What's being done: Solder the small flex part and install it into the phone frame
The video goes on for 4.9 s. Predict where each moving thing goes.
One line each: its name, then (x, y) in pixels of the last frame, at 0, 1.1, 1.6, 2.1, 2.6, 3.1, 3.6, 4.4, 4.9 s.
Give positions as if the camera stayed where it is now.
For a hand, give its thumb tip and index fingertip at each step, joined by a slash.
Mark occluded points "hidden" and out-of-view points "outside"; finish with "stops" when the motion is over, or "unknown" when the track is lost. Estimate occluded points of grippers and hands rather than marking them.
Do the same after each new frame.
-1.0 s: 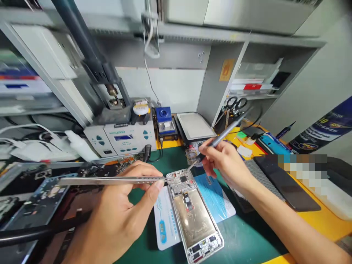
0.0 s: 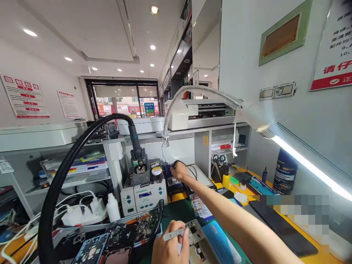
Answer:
metal tweezers: (175, 233) (172, 226) (181, 222) (255, 253) (227, 253) (273, 249) (253, 237) outside outside
silver phone frame: (199, 246) (199, 246) (199, 246) (199, 246) (203, 260) (228, 205) (223, 204) (205, 214) (202, 210)
left hand: (183, 229)/(186, 232) (183, 227)/(183, 230) (190, 238)/(190, 241) (189, 230)/(184, 228) (184, 217)/(182, 215) (202, 203)/(214, 206) (205, 204)/(206, 201) (198, 181)/(201, 184) (198, 184)/(200, 186)

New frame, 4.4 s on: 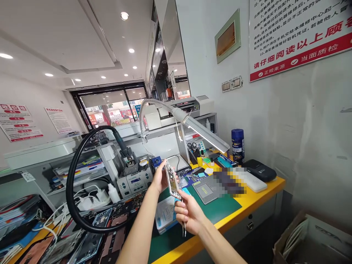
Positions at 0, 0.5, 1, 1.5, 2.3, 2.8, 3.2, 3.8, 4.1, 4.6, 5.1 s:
metal tweezers: (184, 222) (177, 219) (182, 225) (192, 170) (180, 171) (180, 170) (180, 169) (179, 169) (179, 168) (178, 170) (183, 198)
silver phone frame: (173, 181) (171, 179) (171, 185) (175, 191) (174, 188) (176, 188) (175, 188) (176, 189) (176, 188) (173, 189) (172, 185)
left hand: (167, 162)/(172, 164) (169, 164)/(173, 166) (172, 168)/(177, 169) (172, 171)/(178, 173) (170, 168)/(176, 173) (172, 168)/(177, 173) (172, 169)/(176, 172) (172, 170)/(175, 173) (171, 169)/(175, 171) (169, 170)/(172, 172) (165, 169)/(171, 171)
right hand: (178, 189)/(176, 197) (175, 189)/(173, 196) (178, 197)/(175, 207) (189, 161)/(188, 169) (173, 177)/(176, 180) (175, 176)/(179, 179) (175, 175)/(181, 178) (176, 174)/(181, 179) (174, 170)/(177, 178) (172, 171)/(174, 179) (170, 196)/(179, 201)

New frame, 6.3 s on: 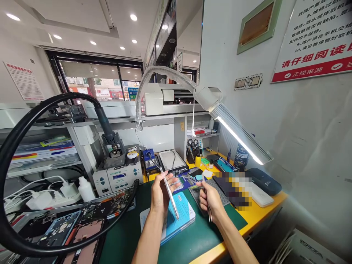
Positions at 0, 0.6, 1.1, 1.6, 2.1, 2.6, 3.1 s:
metal tweezers: (207, 199) (208, 201) (208, 182) (197, 184) stops
left hand: (163, 170)/(167, 170) (165, 170)/(169, 170) (166, 171)/(171, 171) (165, 171)/(169, 171) (166, 171)/(170, 173) stops
right hand: (201, 179)/(196, 186) (203, 181)/(198, 186) (206, 186)/(198, 182) (194, 188)/(197, 197) stops

